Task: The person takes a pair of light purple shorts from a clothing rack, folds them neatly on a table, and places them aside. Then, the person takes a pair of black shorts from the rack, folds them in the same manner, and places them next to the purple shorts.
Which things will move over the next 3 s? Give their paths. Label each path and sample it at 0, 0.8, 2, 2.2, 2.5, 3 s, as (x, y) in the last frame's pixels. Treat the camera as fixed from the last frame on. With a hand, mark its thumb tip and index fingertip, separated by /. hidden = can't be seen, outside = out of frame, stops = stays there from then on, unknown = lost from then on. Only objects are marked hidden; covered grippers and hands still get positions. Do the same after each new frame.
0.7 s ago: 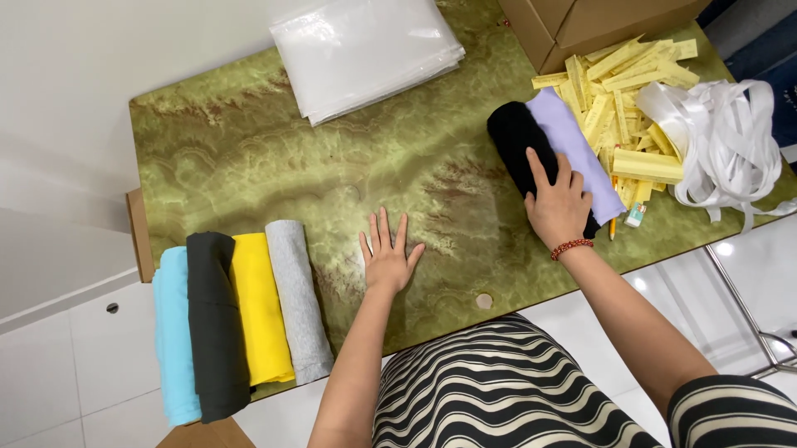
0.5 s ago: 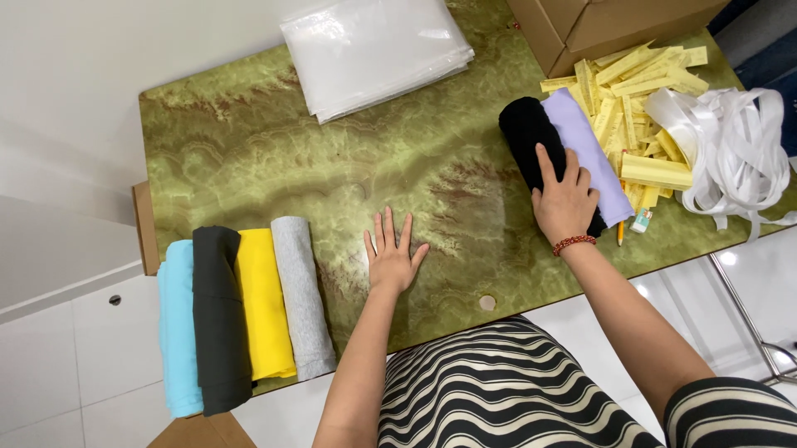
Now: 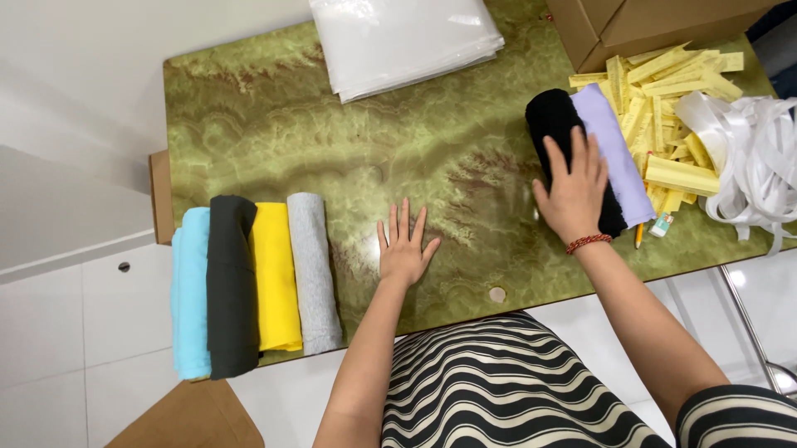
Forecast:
left hand: (439, 238)/(424, 209) (436, 257)/(424, 228) (483, 312)/(476, 283) (483, 319)/(477, 289) (451, 334)/(438, 303) (435, 322)/(414, 300)
right hand: (536, 185)/(546, 140) (487, 256)/(486, 229) (534, 299)/(525, 264) (536, 300)/(526, 265) (535, 297)/(524, 261) (526, 294)/(512, 259)

